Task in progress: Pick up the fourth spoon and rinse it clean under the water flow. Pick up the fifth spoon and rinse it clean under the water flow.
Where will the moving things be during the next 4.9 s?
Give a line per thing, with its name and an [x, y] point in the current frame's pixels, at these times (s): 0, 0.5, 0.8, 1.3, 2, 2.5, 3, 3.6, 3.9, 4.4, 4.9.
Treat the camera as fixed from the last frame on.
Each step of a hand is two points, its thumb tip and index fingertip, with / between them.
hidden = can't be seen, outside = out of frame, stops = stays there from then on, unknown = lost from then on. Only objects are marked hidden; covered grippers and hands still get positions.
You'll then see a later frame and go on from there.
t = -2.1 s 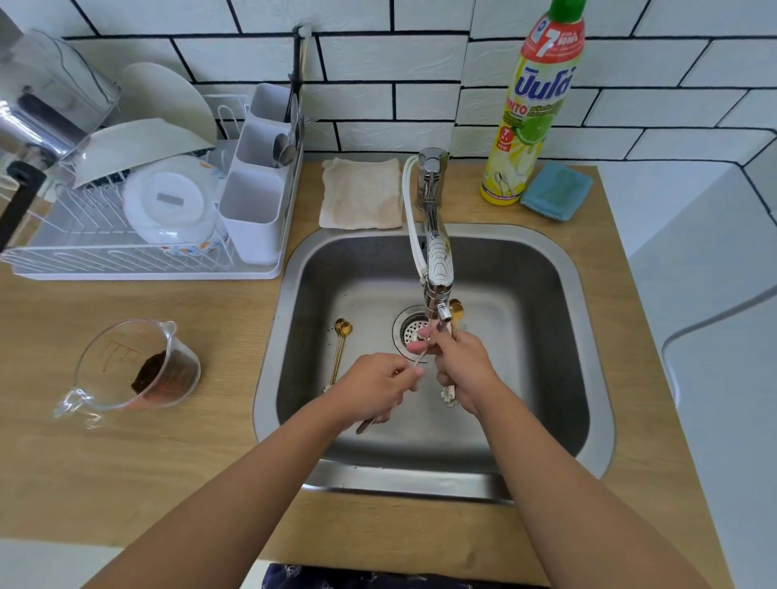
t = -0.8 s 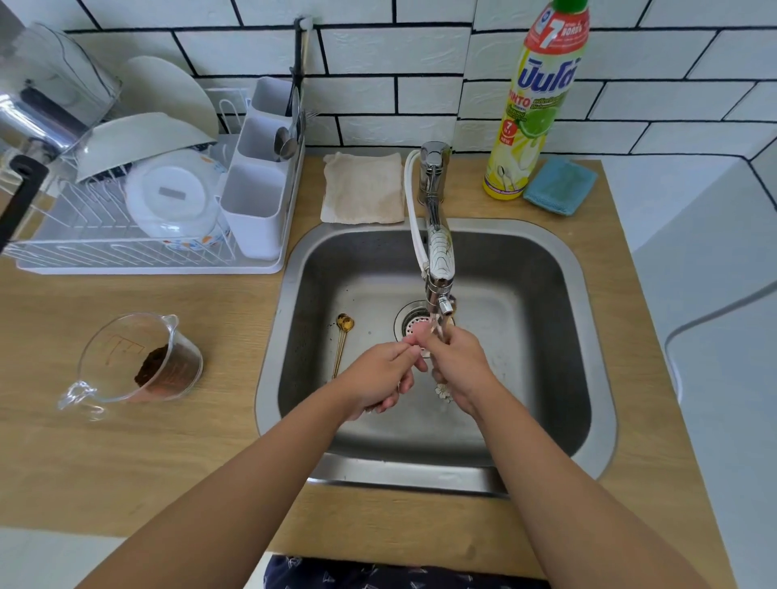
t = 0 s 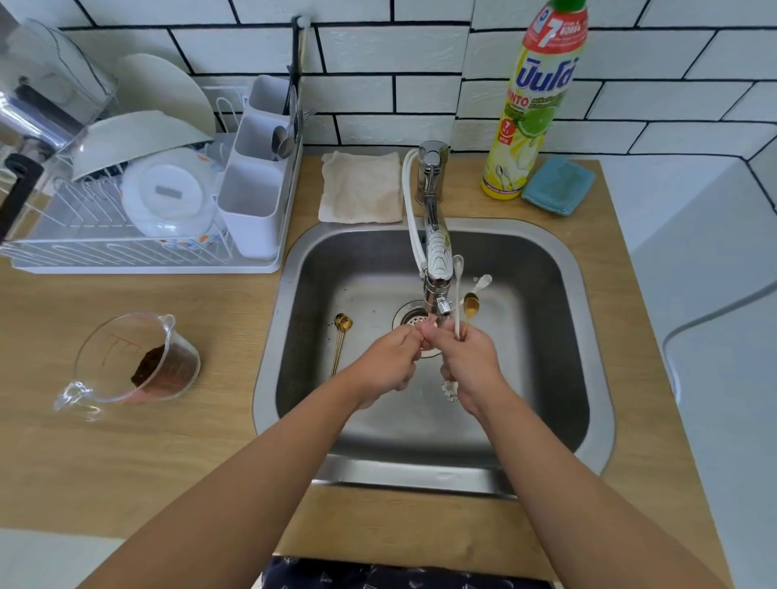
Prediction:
bunch of small spoons: [459, 328] [455, 326] [470, 319] [493, 313] [482, 316] [450, 337] [442, 336] [479, 322] [477, 324] [466, 338] [455, 348]
long silver spoon: [435, 319] [418, 342] [426, 338] [464, 314] [420, 345] [390, 363] [399, 344] hidden hidden hidden hidden
gold spoon with flower handle: [338, 350] [338, 350] [338, 350] [338, 350] [338, 350] [338, 350] [338, 350] [339, 340] [346, 348] [413, 356] [414, 376]
left hand: [417, 328]/[431, 346] [409, 352]/[413, 359] [407, 351]/[409, 363] [431, 324]/[443, 328] [400, 350]/[400, 377] [366, 381]/[362, 398] [383, 359]/[392, 373] [346, 351]/[340, 336] [334, 353]/[331, 342] [418, 348]/[421, 358] [423, 366]/[421, 376]
right hand: [426, 324]/[432, 336] [421, 317]/[416, 323] [440, 311]/[434, 317] [472, 299]/[455, 301] [456, 300]/[453, 305] [430, 320]/[414, 326] [423, 315]/[415, 319] [466, 311]/[455, 324] [461, 314]/[443, 322] [432, 328]/[439, 321] [415, 353]/[423, 332]

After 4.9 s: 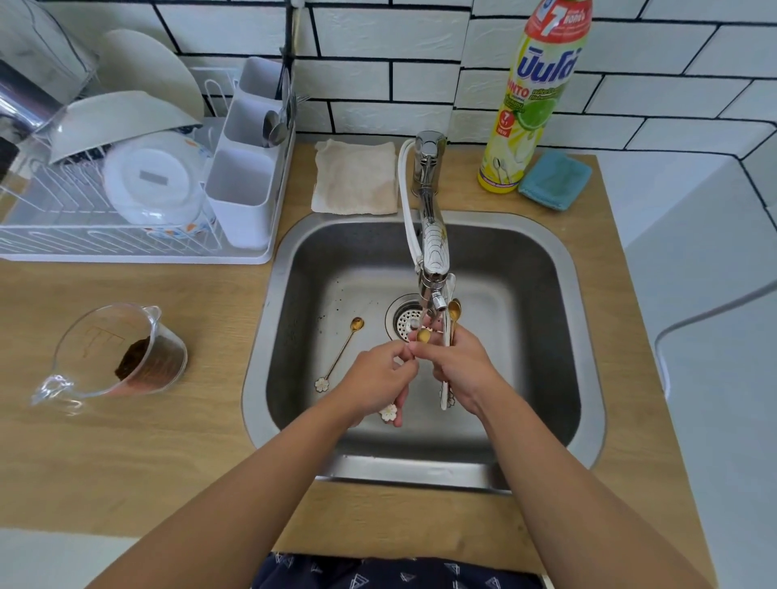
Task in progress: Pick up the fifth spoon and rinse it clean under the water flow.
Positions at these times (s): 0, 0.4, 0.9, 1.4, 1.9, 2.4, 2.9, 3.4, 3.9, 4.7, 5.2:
bunch of small spoons: [449, 342] [443, 342] [432, 340] [442, 339] [451, 332] [449, 328] [440, 338] [496, 311] [487, 315] [451, 327] [443, 340]
gold spoon with flower handle: [407, 370] [399, 372] [402, 366] [402, 364] [398, 368] [402, 346] [395, 349] [456, 307] [446, 313] [404, 341] [400, 345]
left hand: [416, 360]/[415, 370] [406, 361]/[406, 371] [411, 356]/[410, 366] [416, 350]/[410, 365] [408, 344]/[412, 368] [400, 341]/[402, 365] [396, 340]/[398, 359] [451, 302]/[437, 338] [429, 320]/[430, 347] [397, 334]/[403, 357] [396, 347]/[396, 365]
right hand: [408, 347]/[416, 326] [416, 327]/[409, 332] [404, 327]/[404, 345] [419, 317]/[412, 324] [423, 316]/[419, 332] [426, 310]/[416, 313] [416, 317]/[410, 330] [474, 293]/[475, 300] [457, 297]/[455, 305] [416, 318]/[414, 319] [412, 325]/[409, 325]

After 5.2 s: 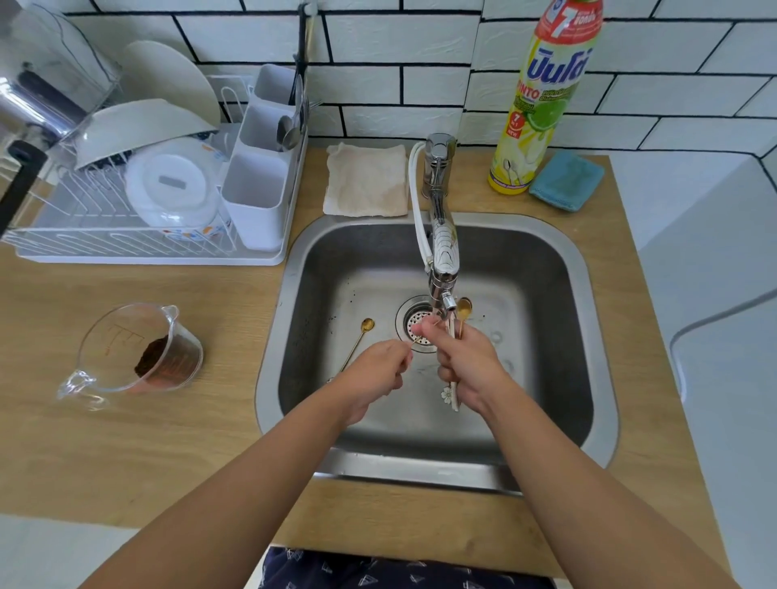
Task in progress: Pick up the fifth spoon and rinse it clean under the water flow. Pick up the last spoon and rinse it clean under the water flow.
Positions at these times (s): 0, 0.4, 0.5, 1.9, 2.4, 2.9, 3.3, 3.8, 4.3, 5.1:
bunch of small spoons: [453, 340] [453, 336] [445, 337] [521, 314] [483, 312] [473, 320] [485, 323] [465, 341] [456, 330] [450, 334]
gold spoon with flower handle: [410, 345] [400, 346] [399, 349] [482, 308] [451, 312] [462, 337] hidden hidden hidden hidden
gold spoon with flower handle: [351, 353] [351, 353] [351, 353] [351, 353] [351, 353] [351, 353] [360, 353] [414, 353] stops
left hand: [406, 348]/[406, 365] [391, 351]/[369, 382] [391, 349]/[373, 380] [449, 316]/[453, 328] [422, 330]/[422, 345] [439, 345]/[425, 385] [349, 358]/[350, 351] [416, 358]/[424, 365] [412, 359]/[416, 369] [411, 354]/[413, 366]
right hand: [422, 326]/[419, 326] [432, 316]/[426, 319] [418, 322]/[419, 324] [499, 293]/[500, 297] [460, 296]/[458, 303] [467, 301]/[442, 323] [475, 303]/[462, 319] [421, 333]/[438, 321] [436, 316]/[426, 328] [420, 321]/[418, 327]

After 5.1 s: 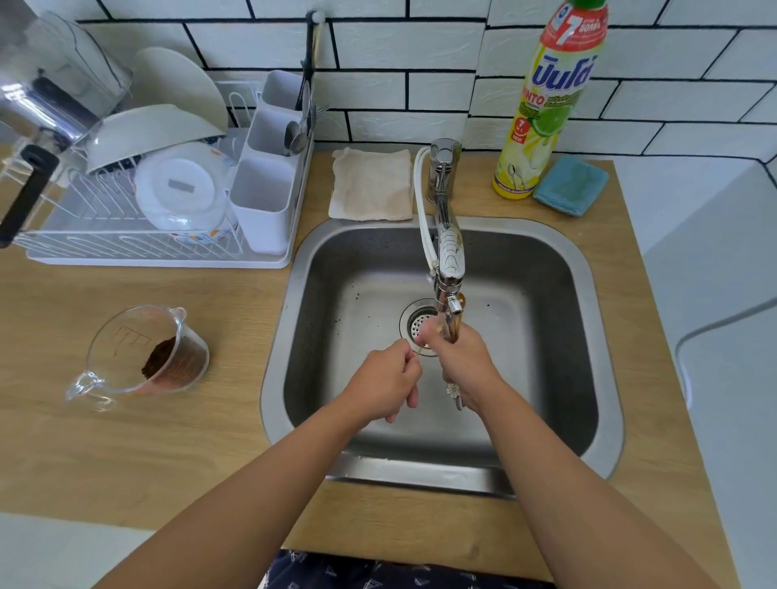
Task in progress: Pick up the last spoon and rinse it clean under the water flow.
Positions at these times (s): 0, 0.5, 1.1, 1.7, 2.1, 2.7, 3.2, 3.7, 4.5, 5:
bunch of small spoons: [454, 338] [460, 341] [455, 338] [466, 332] [520, 318] [496, 320] [504, 319] [508, 321] [469, 330] [476, 330]
gold spoon with flower handle: [415, 357] [404, 363] [417, 348] [406, 359] [479, 314] [456, 317] [459, 315] [464, 316] [429, 334] [429, 332]
left hand: [415, 357]/[417, 369] [411, 354]/[415, 368] [414, 346]/[419, 364] [414, 346]/[414, 363] [449, 327]/[455, 333] [437, 318]/[434, 341] [435, 314]/[432, 348] [441, 318]/[442, 346] [422, 321]/[434, 346] [414, 334]/[414, 362]
right hand: [424, 324]/[422, 331] [433, 320]/[429, 332] [429, 321]/[427, 329] [428, 323]/[432, 322] [494, 297]/[488, 307] [472, 301]/[464, 312] [472, 299]/[469, 309] [477, 299]/[473, 308] [431, 320]/[434, 324] [441, 315]/[442, 319]

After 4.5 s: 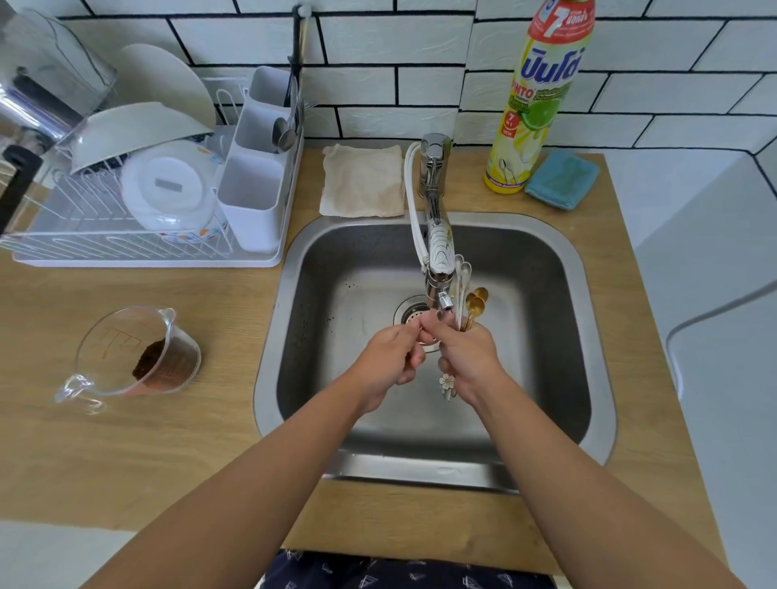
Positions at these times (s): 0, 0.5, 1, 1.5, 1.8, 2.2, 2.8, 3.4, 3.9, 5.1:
bunch of small spoons: [461, 325] [469, 325] [458, 334] [466, 331] [458, 333] [445, 336] [481, 314] [444, 330] [415, 343] [401, 350]
gold spoon with flower handle: [421, 330] [421, 328] [409, 346] [408, 351] [402, 350] [391, 348] [464, 321] hidden hidden hidden
left hand: [415, 317]/[427, 342] [407, 331]/[407, 359] [401, 333]/[408, 366] [405, 348]/[418, 367] [383, 370]/[388, 381] [373, 369]/[364, 374] [435, 319]/[436, 324] [440, 335]/[441, 352] [416, 364]/[423, 363] [406, 354]/[413, 370]
right hand: [424, 316]/[427, 320] [434, 311]/[435, 315] [421, 322]/[418, 332] [431, 318]/[441, 318] [421, 322]/[433, 316] [415, 320]/[411, 314] [462, 295]/[448, 308] [431, 307]/[416, 322] [414, 321]/[420, 297] [429, 322]/[428, 325]

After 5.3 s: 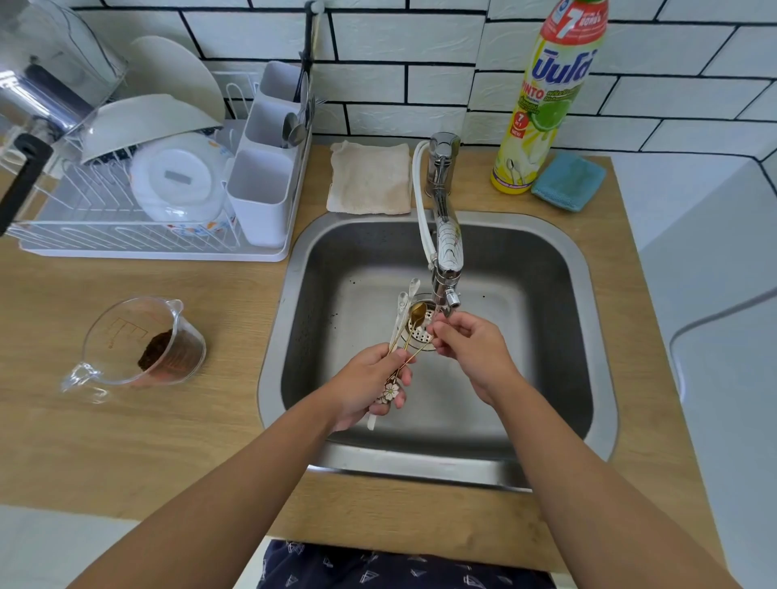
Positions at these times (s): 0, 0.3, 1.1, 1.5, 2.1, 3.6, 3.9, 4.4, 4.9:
bunch of small spoons: [399, 350] [405, 350] [407, 351] [408, 354] [409, 360] [471, 313] [463, 319] [420, 331] [421, 347]
left hand: [406, 349]/[413, 362] [412, 352]/[418, 366] [411, 350]/[424, 361] [412, 353]/[425, 366] [411, 359]/[420, 375] [438, 315]/[450, 322] [443, 337]/[450, 338] [420, 348]/[411, 363] [419, 357]/[431, 373]
right hand: [436, 327]/[430, 322] [431, 320]/[427, 316] [432, 316]/[429, 319] [430, 316]/[431, 317] [434, 310]/[432, 307] [486, 302]/[475, 302] [464, 310]/[460, 312] [422, 309]/[416, 306] [426, 317]/[423, 318]

